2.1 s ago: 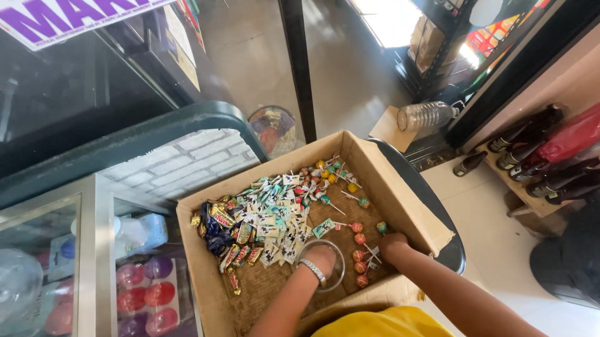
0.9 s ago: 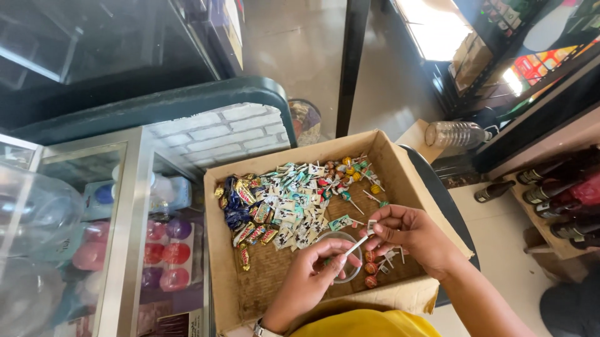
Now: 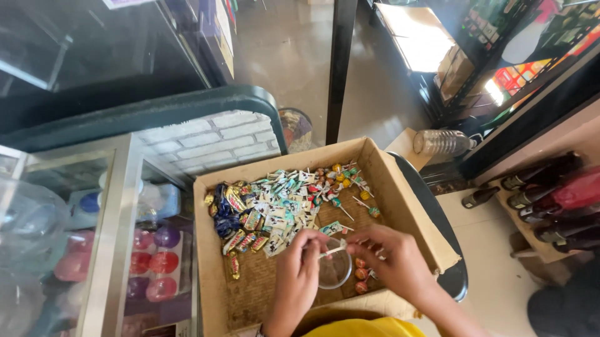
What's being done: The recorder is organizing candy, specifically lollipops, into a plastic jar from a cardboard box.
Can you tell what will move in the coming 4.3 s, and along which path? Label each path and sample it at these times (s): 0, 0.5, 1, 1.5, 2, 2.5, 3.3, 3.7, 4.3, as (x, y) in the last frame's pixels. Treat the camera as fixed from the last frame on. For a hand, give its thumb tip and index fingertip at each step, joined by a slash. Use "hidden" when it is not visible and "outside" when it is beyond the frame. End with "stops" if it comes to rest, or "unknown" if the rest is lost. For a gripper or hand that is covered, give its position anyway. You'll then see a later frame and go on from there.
green lollipop: (326, 254) (333, 281) (339, 302) (342, 317) (346, 252) (311, 245) (323, 252) (329, 255) (329, 255)
left hand: (322, 242)/(329, 241) (326, 265)/(334, 266) (346, 313)/(349, 297) (358, 326)/(363, 315) (341, 255)/(336, 247) (310, 257)/(305, 251) (313, 258)/(312, 248) (316, 256)/(313, 248) (315, 253)/(314, 247)
right hand: (353, 250)/(353, 242) (338, 309)/(337, 298) unknown

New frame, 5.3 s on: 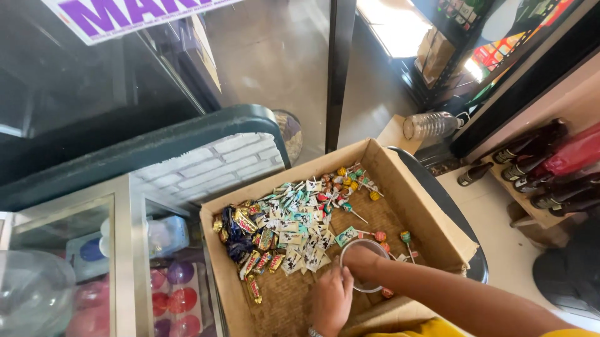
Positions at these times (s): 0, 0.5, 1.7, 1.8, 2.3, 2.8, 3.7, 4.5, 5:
clear plastic jar: (364, 266) (364, 266) (369, 261) (371, 261) (371, 260) (368, 259) (368, 259) (369, 256) (374, 256)
right hand: (350, 271)/(353, 269) (350, 269)/(351, 266) (357, 269)/(359, 260) (355, 265)/(356, 260) (350, 266)/(354, 265) (361, 270)/(358, 261) (358, 266)/(360, 260) (351, 274)/(355, 272) (379, 262)/(369, 263)

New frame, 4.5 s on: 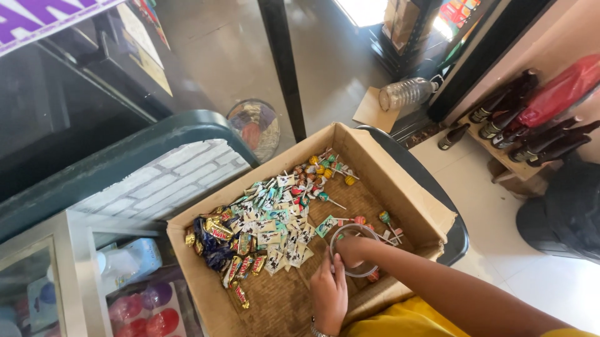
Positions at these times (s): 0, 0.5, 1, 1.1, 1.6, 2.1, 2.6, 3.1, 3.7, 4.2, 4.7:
green lollipop: (384, 217) (384, 217) (368, 233) (364, 236) (349, 250) hidden hidden hidden hidden hidden hidden
left hand: (338, 256)/(330, 247) (339, 256)/(330, 244) (341, 250)/(337, 244) (342, 260)/(339, 255) (345, 260)/(341, 269) stops
right hand: (345, 263)/(349, 261) (367, 253)/(358, 255) (380, 226)/(383, 227) (380, 227)/(383, 228) (369, 261)/(368, 256) (343, 242)/(345, 247) (361, 256)/(357, 251) (356, 245)/(354, 243) (359, 249)/(356, 244) (367, 257)/(362, 252) (360, 257)/(359, 251)

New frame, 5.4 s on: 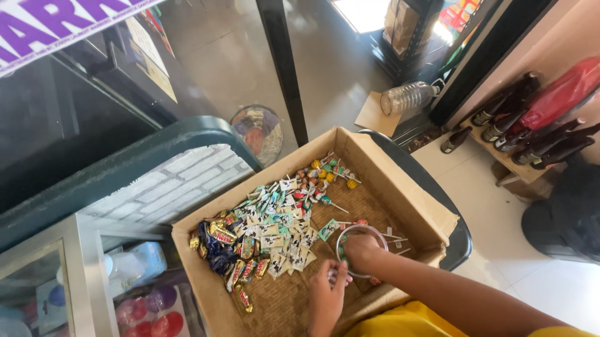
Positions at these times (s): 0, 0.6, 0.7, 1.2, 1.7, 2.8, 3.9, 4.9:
clear plastic jar: (361, 251) (360, 260) (355, 263) (359, 247) (346, 250) (343, 256) (341, 255) (347, 256)
green lollipop: hidden hidden hidden (363, 189) (337, 239) hidden hidden (356, 269)
left hand: (346, 264)/(345, 274) (344, 275)/(345, 285) (343, 281)/(342, 288) (343, 262)/(339, 273) (340, 266)/(325, 246) (337, 272)/(321, 256) (331, 272)/(315, 252) (328, 260)/(323, 263)
right hand: (355, 264)/(358, 259) (351, 181)/(343, 171) (349, 183)/(340, 173) (362, 195)/(353, 177) (348, 255)/(352, 238) (343, 253)/(343, 251) (340, 267)/(342, 264) (340, 173)/(340, 176)

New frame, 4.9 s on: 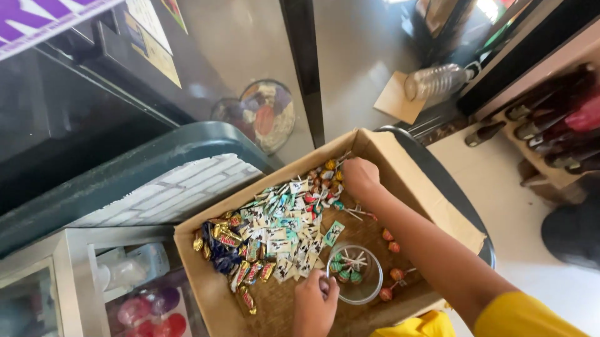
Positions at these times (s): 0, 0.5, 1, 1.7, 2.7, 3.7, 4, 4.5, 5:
clear plastic jar: (354, 274) (354, 284) (361, 291) (354, 283) (358, 294) (358, 294) (356, 291) stops
yellow lollipop: (356, 204) (356, 204) (346, 198) (347, 243) stops
left hand: (334, 278)/(328, 280) (332, 284)/(328, 284) (341, 300)/(336, 301) (338, 297)/(328, 303) (343, 306)/(335, 313) (343, 306)/(334, 310) (341, 304)/(332, 309) stops
right hand: (351, 175)/(351, 177) (358, 185)/(366, 184) (367, 207)/(363, 209) (357, 194)/(362, 202) (360, 271)/(359, 267) (367, 274)/(357, 265) (357, 275)/(357, 271) (354, 276)/(353, 271) (361, 289)/(359, 281)

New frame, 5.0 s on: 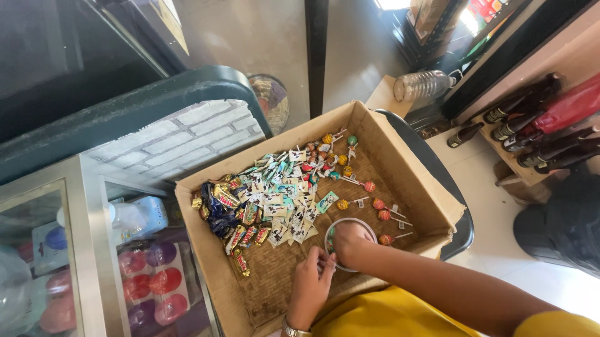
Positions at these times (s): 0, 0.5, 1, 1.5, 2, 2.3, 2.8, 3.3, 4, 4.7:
green lollipop: (352, 140) (352, 140) (352, 140) (366, 189) (341, 244) hidden hidden hidden hidden hidden
yellow lollipop: (347, 170) (347, 170) (347, 170) (339, 183) (333, 200) stops
left hand: (336, 255)/(327, 262) (331, 252)/(322, 254) (333, 263)/(325, 249) (332, 252)/(327, 248) (329, 249)/(323, 244) stops
right hand: (353, 257)/(351, 250) (365, 184)/(376, 187) (352, 162)/(355, 167) (381, 202)/(384, 200) (373, 253)/(371, 250) (343, 243)/(345, 241) (337, 250)/(341, 244) (344, 247)/(345, 244) (367, 182)/(363, 185) (334, 181)/(349, 169)

